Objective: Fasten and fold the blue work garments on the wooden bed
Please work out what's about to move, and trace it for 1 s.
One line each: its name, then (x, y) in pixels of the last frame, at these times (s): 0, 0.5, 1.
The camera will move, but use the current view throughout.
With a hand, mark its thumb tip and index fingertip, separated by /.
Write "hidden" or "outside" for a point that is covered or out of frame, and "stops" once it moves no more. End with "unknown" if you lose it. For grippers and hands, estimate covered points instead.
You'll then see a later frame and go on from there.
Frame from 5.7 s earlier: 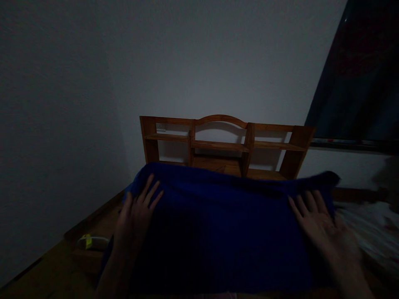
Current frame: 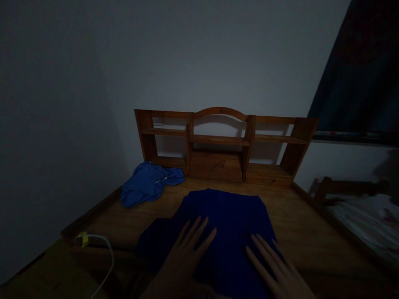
dark blue work shirt: (221, 233) (215, 235) (197, 224)
left hand: (202, 257)/(213, 230) (165, 214)/(174, 196) (199, 146)/(201, 143)

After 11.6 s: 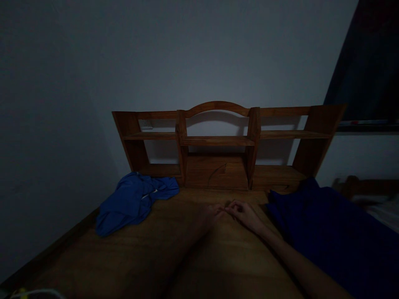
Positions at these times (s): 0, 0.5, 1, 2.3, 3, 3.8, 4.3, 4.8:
left hand: (224, 212)/(226, 211) (227, 211)/(227, 211) (228, 211)/(228, 214) (221, 208)/(225, 208) (216, 209)/(217, 208) stops
right hand: (229, 209)/(229, 211) (229, 210)/(228, 212) (229, 211)/(228, 213) (229, 209)/(228, 215) (234, 215)/(232, 216) stops

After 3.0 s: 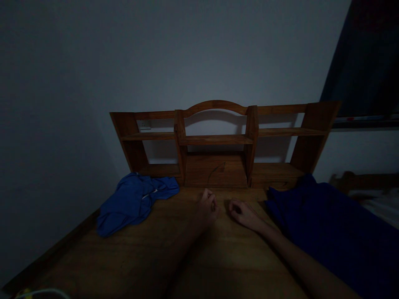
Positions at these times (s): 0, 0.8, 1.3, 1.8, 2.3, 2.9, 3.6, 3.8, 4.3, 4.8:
light blue work garment: (132, 200) (132, 200) (132, 200) (132, 200) (132, 200) (132, 200) (128, 202) (123, 204) (125, 292) (167, 273)
left hand: (215, 207)/(216, 206) (215, 208)/(217, 207) (216, 207)/(218, 206) (216, 207)/(218, 205) (218, 209)/(219, 206) (217, 209)/(218, 206) (144, 190)/(137, 184) (127, 201)/(126, 200) (128, 272)/(135, 280) (117, 245)/(130, 222)
right hand: (234, 212)/(231, 213) (234, 213)/(232, 215) (233, 212)/(232, 213) (234, 213)/(233, 212) (234, 213)/(233, 212) (232, 211)/(232, 211) (240, 194)/(236, 202) (238, 198)/(236, 208) (180, 288)/(186, 231) (248, 192)/(245, 179)

